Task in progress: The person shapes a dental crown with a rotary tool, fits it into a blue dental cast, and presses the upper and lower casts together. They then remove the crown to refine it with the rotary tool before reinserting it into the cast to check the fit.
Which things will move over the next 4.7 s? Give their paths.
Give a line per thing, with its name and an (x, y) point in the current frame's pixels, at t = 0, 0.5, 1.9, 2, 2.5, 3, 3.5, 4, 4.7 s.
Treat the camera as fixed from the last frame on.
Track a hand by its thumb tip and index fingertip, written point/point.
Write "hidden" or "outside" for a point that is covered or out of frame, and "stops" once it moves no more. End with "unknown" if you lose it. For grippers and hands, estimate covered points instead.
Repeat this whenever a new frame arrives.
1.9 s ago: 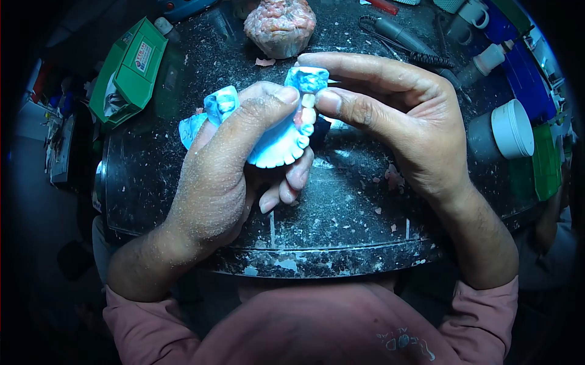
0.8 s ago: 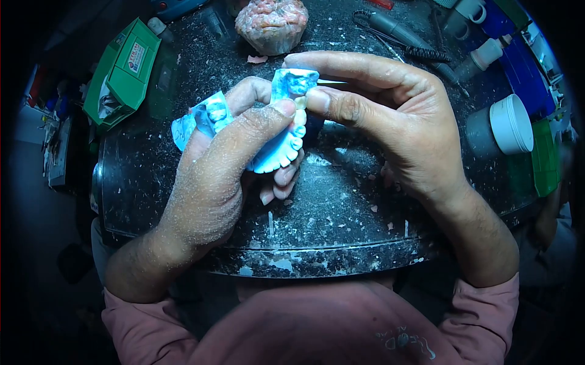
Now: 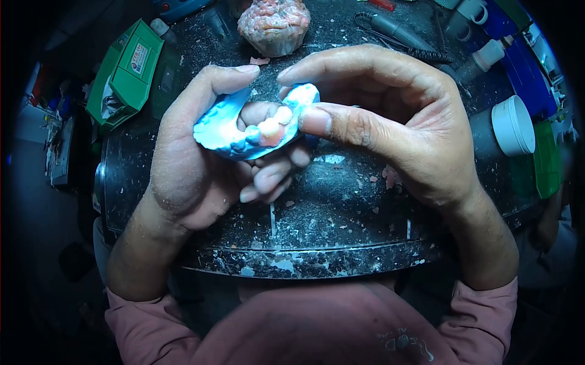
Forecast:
blue horseshoe-shaped lower dental cast with crowns: (239, 130) (251, 139) (259, 140) (259, 140) (241, 138) (246, 156) (247, 155) (252, 158) (234, 148)
left hand: (241, 62)/(296, 121) (260, 94)/(275, 134) (263, 99)/(300, 116) (265, 100)/(300, 116) (237, 69)/(287, 107) (246, 93)/(283, 105) (258, 103)/(291, 104) (264, 129)/(292, 110) (247, 166)/(209, 62)
right hand: (327, 130)/(303, 75) (334, 117)/(304, 67) unknown

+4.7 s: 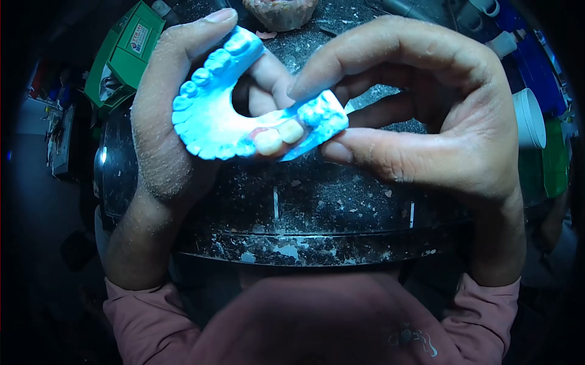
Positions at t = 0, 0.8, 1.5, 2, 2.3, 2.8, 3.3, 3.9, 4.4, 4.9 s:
blue horseshoe-shaped lower dental cast with crowns: (233, 114) (255, 65) (271, 36) (272, 38) (244, 30) outside (293, 9) (301, 3) (299, 2) outside
left hand: (248, 135)/(210, 30) (271, 103)/(273, 60) (256, 95)/(269, 65) (254, 101)/(265, 78) (263, 105)/outside (258, 77)/outside (261, 89)/(279, 2) (251, 74)/(289, 2) (251, 76)/(280, 3) (172, 35)/outside
right hand: (342, 149)/(317, 75) (348, 101)/(341, 31) (344, 107)/(332, 42) (364, 104)/(352, 37) (369, 92)/(361, 11) (331, 112)/(366, 30) (329, 112)/(355, 43) (332, 125)/(371, 41) (334, 122)/(363, 39) (347, 115)/(383, 16)

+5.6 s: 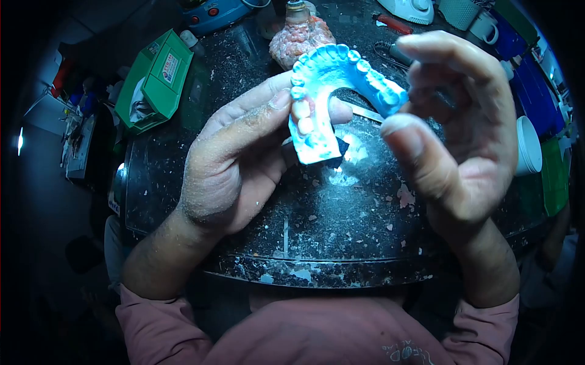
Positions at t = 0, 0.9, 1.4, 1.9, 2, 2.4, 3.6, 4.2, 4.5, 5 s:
blue horseshoe-shaped lower dental cast with crowns: (329, 89) (345, 89) (370, 73) (374, 53) (376, 50) (367, 57) (384, 75) (339, 111) (264, 60) (216, 42)
blue upper dental cast with handwriting on its base: hidden hidden (232, 147) (267, 95) (269, 100) (270, 99) (286, 113) (355, 139) stops
thin silver metal wax spatula: hidden hidden hidden hidden hidden hidden hidden hidden (426, 99) (430, 19)
left hand: (259, 92)/(321, 66) (290, 87)/(302, 68) (235, 179)/(246, 112) (267, 117)/(276, 78) (244, 56)/(289, 71) (236, 70)/(310, 83) (300, 115)/(281, 106) (286, 92)/(321, 77) (226, 80)/(257, 56) (199, 54)/(211, 31)
right hand: (393, 133)/(408, 37) (409, 83)/(369, 85) (423, 62)/(356, 76) (444, 48)/(362, 41) (447, 50)/(363, 39) (456, 60)/(366, 43) (452, 45)/(362, 52) (408, 70)/(414, 101) (424, 103)/(440, 109) (458, 9)/(439, 13)

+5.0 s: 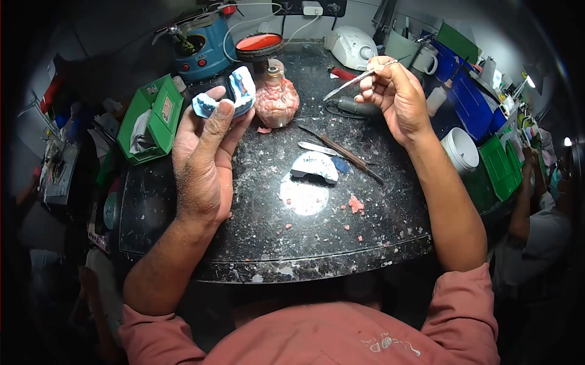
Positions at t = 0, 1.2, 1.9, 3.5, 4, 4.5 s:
thin silver metal wax spatula: (363, 76) (325, 43) (323, 41) hidden hidden (325, 40)
left hand: (224, 108)/(224, 91) (202, 99)/(222, 86) (197, 97)/(221, 89) (185, 94)/(200, 71) unknown
right hand: (383, 64)/(370, 70) (331, 41)/(321, 41) (339, 33)/(323, 36) unknown

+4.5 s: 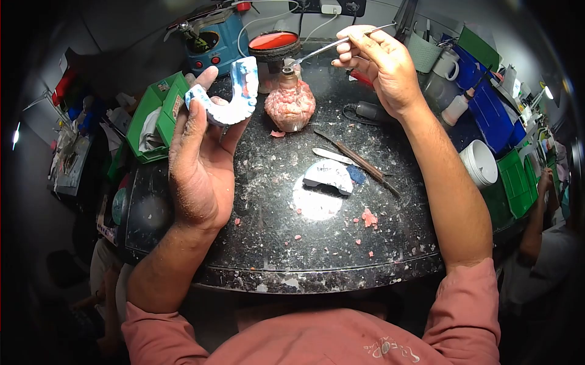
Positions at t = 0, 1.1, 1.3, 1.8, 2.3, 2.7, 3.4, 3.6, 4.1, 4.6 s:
blue horseshoe-shaped lower dental cast with crowns: (229, 102) (238, 108) (240, 108) (243, 110) stops
thin silver metal wax spatula: (344, 41) (333, 42) (342, 50) (341, 51) (340, 51) (340, 51) (338, 51) (338, 51) (312, 61) (312, 59)
left hand: (190, 102)/(207, 74) (218, 105)/(228, 91) (216, 105)/(230, 92) stops

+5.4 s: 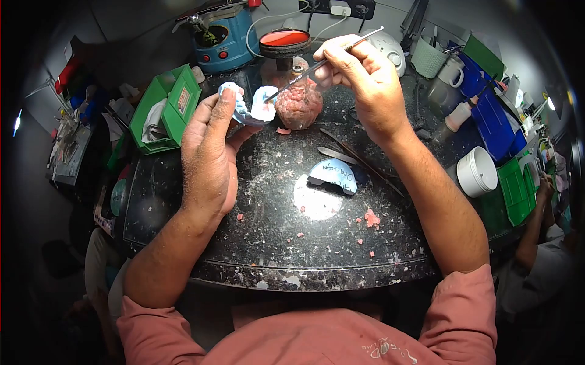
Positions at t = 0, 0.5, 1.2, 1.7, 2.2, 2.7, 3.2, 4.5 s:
blue horseshoe-shaped lower dental cast with crowns: (250, 109) (250, 110) (253, 121) (256, 151) (255, 150) (254, 148) (248, 147) (298, 160)
thin silver metal wax spatula: (324, 62) (322, 63) (372, 39) (357, 111) (360, 119) (379, 79) (353, 22) (357, 54)
left hand: (223, 97)/(239, 88) (222, 93)/(240, 92) (213, 94)/(239, 96) (238, 111)/(270, 128) (234, 107)/(263, 125) (233, 107)/(261, 124) (227, 109)/(237, 130) (303, 197)/(313, 124)
right hand: (334, 53)/(319, 55) (333, 54)/(318, 57) (392, 31)/(377, 34) (402, 83)/(375, 87) (406, 103)/(375, 92) (431, 78)/(401, 64) (355, 17)/(343, 20) (377, 49)/(362, 50)

